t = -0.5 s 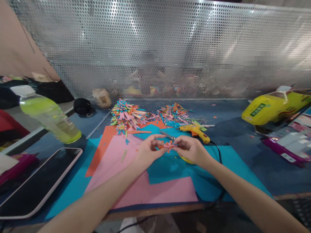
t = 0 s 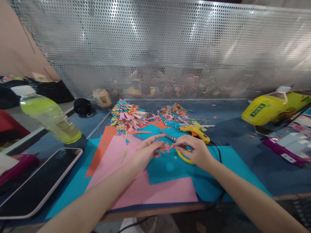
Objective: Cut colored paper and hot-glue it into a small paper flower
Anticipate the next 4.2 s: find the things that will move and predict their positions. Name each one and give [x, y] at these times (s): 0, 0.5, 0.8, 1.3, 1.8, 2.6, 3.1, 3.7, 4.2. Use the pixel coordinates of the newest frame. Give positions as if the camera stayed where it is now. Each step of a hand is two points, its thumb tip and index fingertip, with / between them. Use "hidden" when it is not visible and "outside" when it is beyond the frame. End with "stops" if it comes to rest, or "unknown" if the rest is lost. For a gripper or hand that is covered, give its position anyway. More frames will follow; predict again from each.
small orange and pink paper flower: [166, 148] [169, 159] [169, 160] [170, 164] [160, 140] [164, 142] [163, 143] [161, 141] [160, 142]
yellow hot glue gun: [195, 131] [195, 131] [195, 131] [195, 131] [191, 130] [194, 120] [183, 128] [181, 127] [180, 129]
left hand: [165, 140]/[165, 136] [168, 144]/[168, 138] [167, 144]/[167, 144] [174, 154]/[169, 158] [159, 135]/[159, 138] [160, 137]/[158, 141] [160, 138]/[156, 144] stops
right hand: [176, 148]/[175, 148] [179, 157]/[176, 160] [179, 158]/[174, 160] [179, 157]/[173, 158] [185, 135]/[194, 132] [194, 126]/[200, 123] [188, 137]/[192, 126] [188, 135]/[189, 129] [189, 136]/[186, 132]

